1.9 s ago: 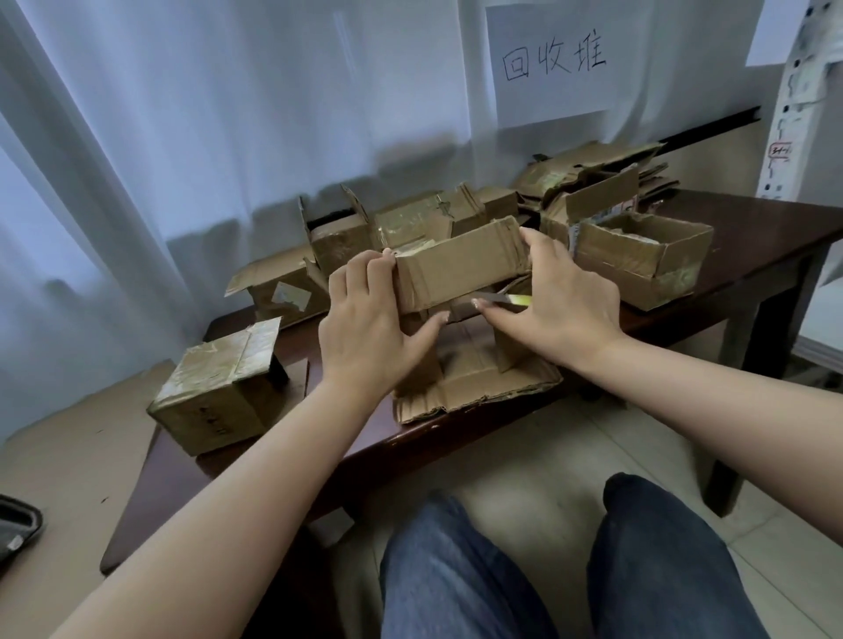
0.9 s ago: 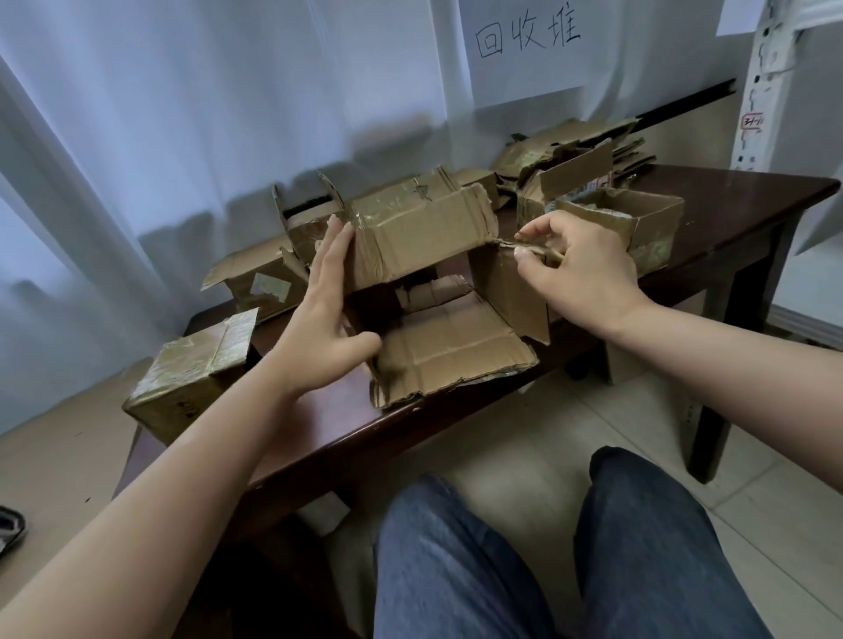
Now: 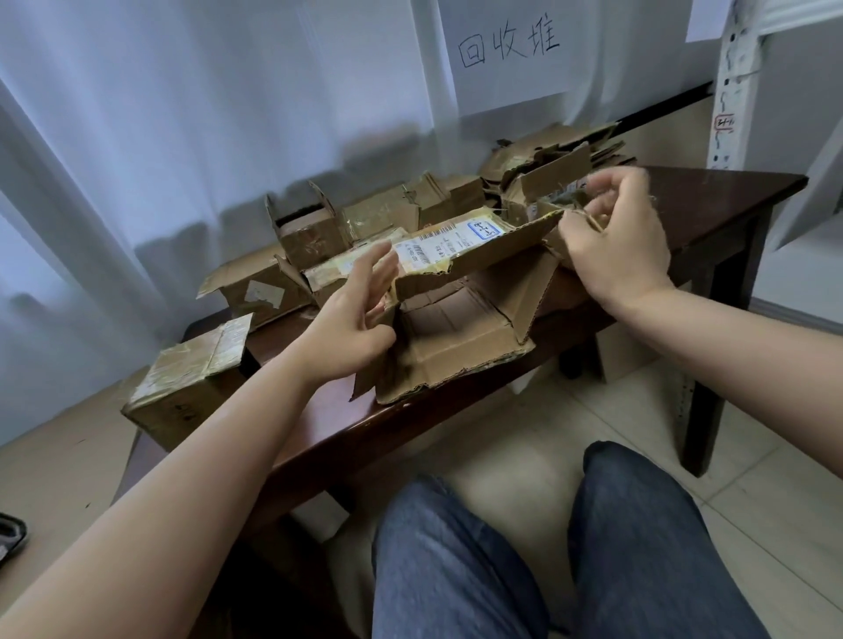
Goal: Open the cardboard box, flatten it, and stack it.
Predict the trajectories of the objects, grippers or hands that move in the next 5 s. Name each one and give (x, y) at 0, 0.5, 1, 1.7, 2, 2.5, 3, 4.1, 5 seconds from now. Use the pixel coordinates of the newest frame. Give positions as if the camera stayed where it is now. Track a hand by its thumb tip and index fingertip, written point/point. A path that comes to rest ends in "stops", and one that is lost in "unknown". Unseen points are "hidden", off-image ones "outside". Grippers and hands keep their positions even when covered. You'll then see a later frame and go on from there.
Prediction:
cardboard box with white label and blue-edged sticker: (454, 296) (451, 295) (463, 306) (453, 317) (447, 343) (456, 352) (464, 360) (454, 346) (466, 124)
yellow utility knife: (586, 217) (515, 218) (536, 212) (533, 226) (539, 265) (535, 291) (565, 222) (515, 290) (577, 41)
left hand: (386, 329)/(397, 249) (330, 252)/(336, 239) (362, 229)/(399, 254) (365, 241)/(387, 279) (406, 291)/(394, 297) (398, 277)/(397, 270) (461, 341)/(444, 294) (396, 338)/(339, 358) (394, 113)/(369, 142)
right hand: (566, 204)/(590, 177) (464, 224)/(507, 224) (492, 214)/(522, 221) (488, 234)/(526, 236) (503, 277)/(533, 272) (498, 300)/(542, 310) (518, 225)/(538, 264) (481, 309)/(546, 301) (520, 70)/(561, 81)

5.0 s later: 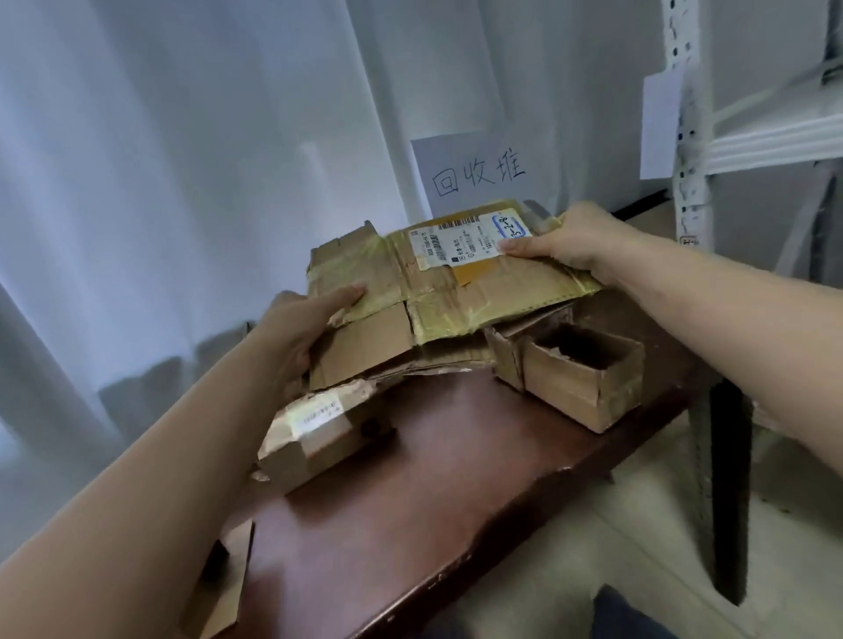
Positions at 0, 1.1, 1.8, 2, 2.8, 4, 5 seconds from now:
cardboard box with white label and blue-edged sticker: (441, 287) (513, 231) (518, 271) (517, 276) (513, 248) (508, 259) (508, 259)
taped cardboard box with red-edged sticker: (378, 338) (378, 338) (378, 338) (378, 338) (378, 338) (366, 340) (340, 227)
yellow utility knife: (543, 215) (556, 201) (551, 262) (550, 266) (524, 225) (389, 324) (360, 152)
left hand: (368, 281)/(344, 306) (488, 251)/(447, 251) (530, 280)/(519, 266) (531, 284)/(520, 271) (500, 252)/(488, 238) (334, 411)/(318, 369) (317, 310)/(218, 256)
right hand: (490, 242)/(532, 243) (535, 211)/(559, 208) (537, 259)/(536, 251) (537, 263)/(537, 248) (520, 226)/(535, 228) (382, 339)/(387, 318) (333, 179)/(349, 159)

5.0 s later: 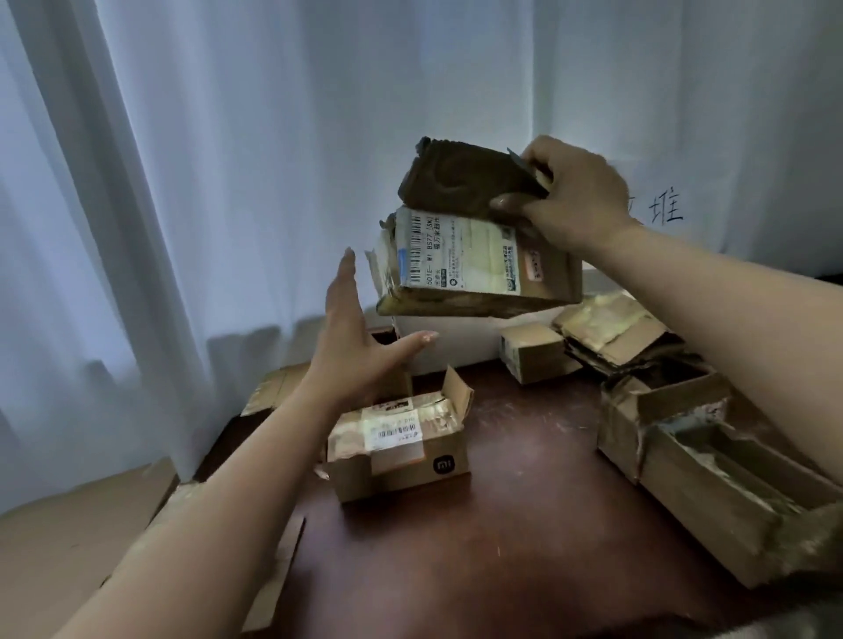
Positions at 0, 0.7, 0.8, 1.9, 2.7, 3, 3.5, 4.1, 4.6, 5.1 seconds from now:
taped cardboard box with red-edged sticker: (474, 244) (478, 431) (472, 456) (447, 441) (431, 432) (444, 422) (501, 410) (548, 423) (549, 433) (546, 425)
yellow utility knife: (531, 170) (503, 321) (484, 323) (450, 424) (480, 384) (491, 369) (585, 367) (629, 420) (621, 457) (605, 433)
left hand: (437, 334)/(351, 250) (410, 388)/(404, 396) (402, 383)/(405, 407) (366, 373)/(334, 386) (350, 373)/(316, 388) (379, 354)/(351, 369) (503, 384)/(473, 357) (567, 395)/(546, 370) (565, 402)/(559, 382) (561, 394)/(552, 375)
right hand: (491, 195)/(514, 175) (496, 344)/(496, 317) (490, 337)/(485, 319) (457, 420)/(468, 413) (574, 433)/(565, 421) (493, 375)/(505, 380) (588, 358)/(583, 359) (630, 419)/(628, 410) (635, 468)/(628, 450) (618, 424)/(617, 400)

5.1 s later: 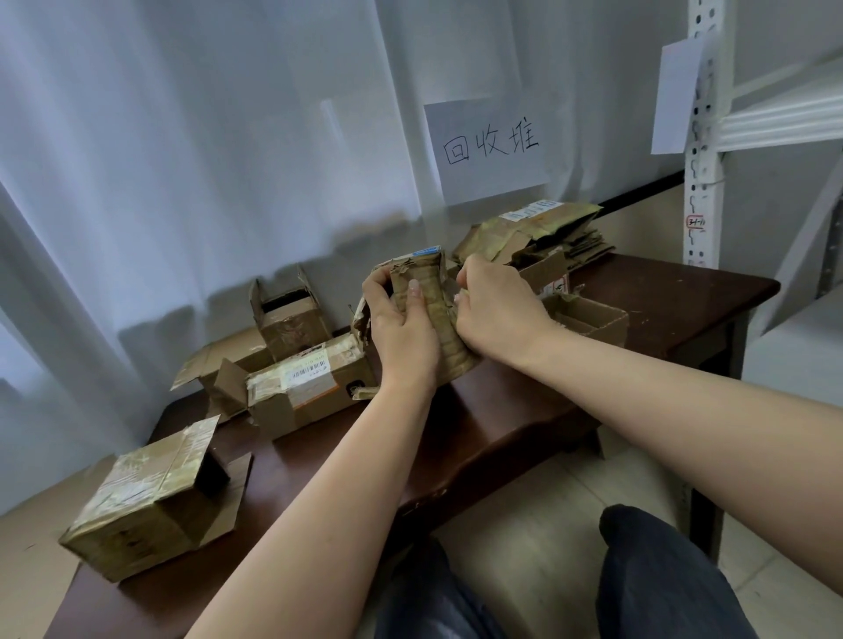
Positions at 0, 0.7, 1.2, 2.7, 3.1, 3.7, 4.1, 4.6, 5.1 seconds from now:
taped cardboard box with red-edged sticker: (424, 316) (390, 324) (363, 393) (365, 382) (365, 389) (385, 394) (398, 403) (418, 395) (397, 380)
yellow utility knife: (454, 303) (475, 268) (435, 321) (455, 367) (456, 351) (423, 404) (461, 451) (454, 442) (464, 355)
left hand: (416, 281)/(405, 266) (335, 287)/(334, 280) (274, 340)/(252, 329) (373, 308)/(355, 313) (377, 351)/(355, 325) (381, 345)/(377, 318) (387, 360)/(380, 325) (408, 382)/(384, 316) (379, 317)/(342, 356)
right hand: (460, 294)/(460, 278) (463, 264)/(463, 257) (442, 320)/(439, 317) (453, 361)/(462, 362) (426, 381)/(448, 349) (423, 415)/(399, 369) (452, 469)/(443, 433) (435, 456)/(418, 420) (421, 359)/(466, 308)

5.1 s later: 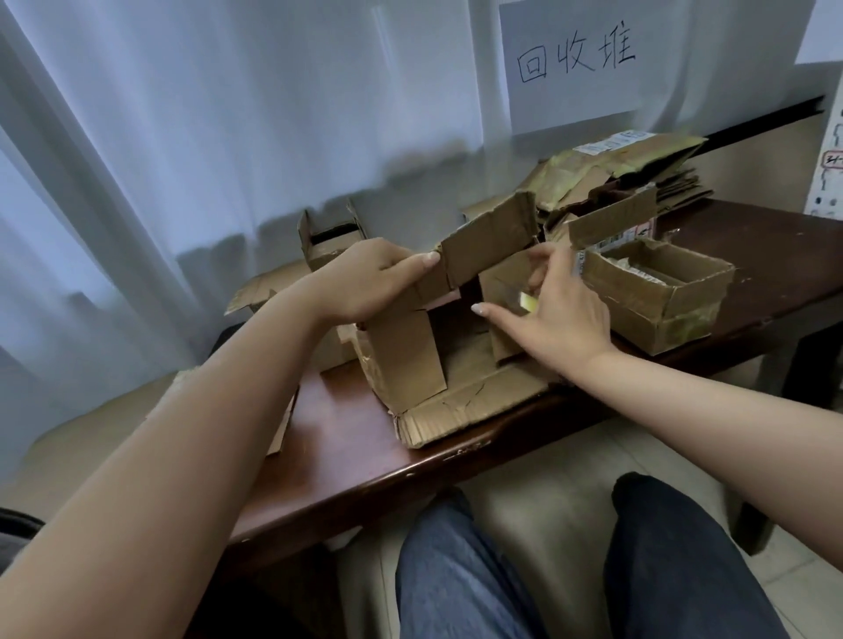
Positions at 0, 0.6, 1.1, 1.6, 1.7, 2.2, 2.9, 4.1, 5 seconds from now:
taped cardboard box with red-edged sticker: (448, 323) (431, 300) (434, 296) (431, 299) (430, 299) (418, 305) (453, 326) (454, 283) (448, 305)
yellow utility knife: (524, 302) (537, 283) (547, 278) (549, 281) (549, 280) (558, 271) hidden (548, 215) (560, 215)
left hand: (434, 251)/(391, 292) (372, 251)/(338, 221) (410, 299)/(313, 232) (342, 311)/(301, 239) (345, 315)/(292, 243) (315, 328)/(347, 281) (320, 373)/(379, 336) (361, 290)/(360, 317) (364, 320)/(347, 287)
right hand: (476, 302)/(532, 249) (522, 287)/(523, 237) (529, 284)/(527, 242) (533, 284)/(535, 253) (531, 282)/(535, 252) (534, 272)/(538, 247) (523, 224)/(535, 266) (502, 209)/(507, 213) (510, 237)/(523, 223)

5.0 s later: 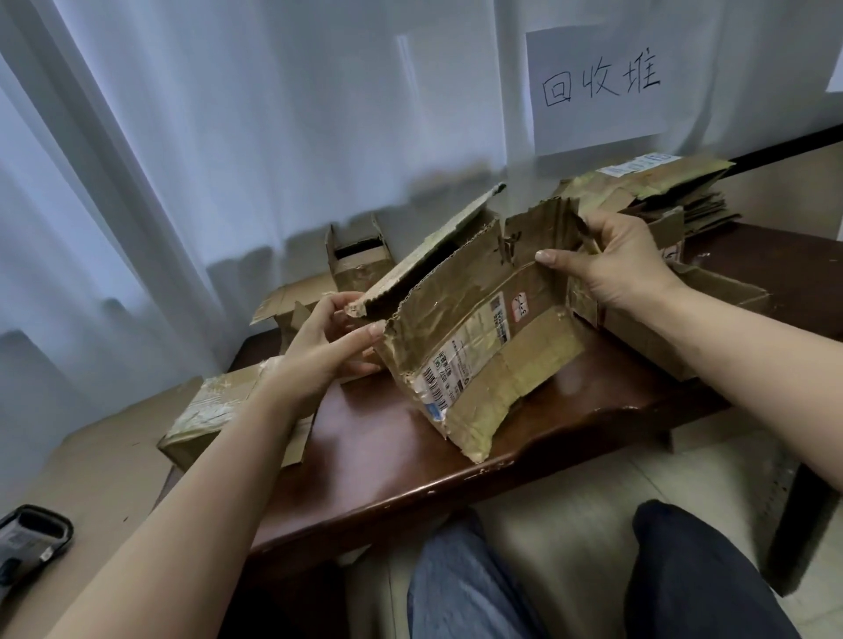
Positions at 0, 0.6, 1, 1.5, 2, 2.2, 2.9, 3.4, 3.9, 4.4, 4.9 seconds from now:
taped cardboard box with red-edged sticker: (474, 323) (414, 265) (423, 256) (416, 263) (424, 246) (426, 242) (412, 250) (474, 364) (481, 385) (479, 394) (452, 341)
yellow utility knife: (589, 237) (626, 175) (518, 254) (560, 187) (426, 273) (441, 265) (491, 215) (551, 246) (535, 343) (555, 344) (564, 276)
left hand: (391, 336)/(374, 302) (309, 236)/(314, 279) (335, 227)/(327, 272) (307, 213)/(304, 253) (332, 201)/(331, 239) (331, 197)/(331, 236) (381, 265)/(372, 243) (348, 374)/(357, 347) (319, 418)/(383, 393) (405, 401)/(363, 412) (358, 363)/(322, 336)
right hand: (538, 258)/(550, 244) (581, 171)/(574, 194) (483, 284)/(540, 203) (499, 190)/(517, 167) (389, 299)/(427, 313) (399, 320)/(427, 303) (434, 226)/(460, 231) (528, 260)/(523, 279) (519, 374)/(518, 364) (534, 359)/(577, 350) (537, 291)/(574, 280)

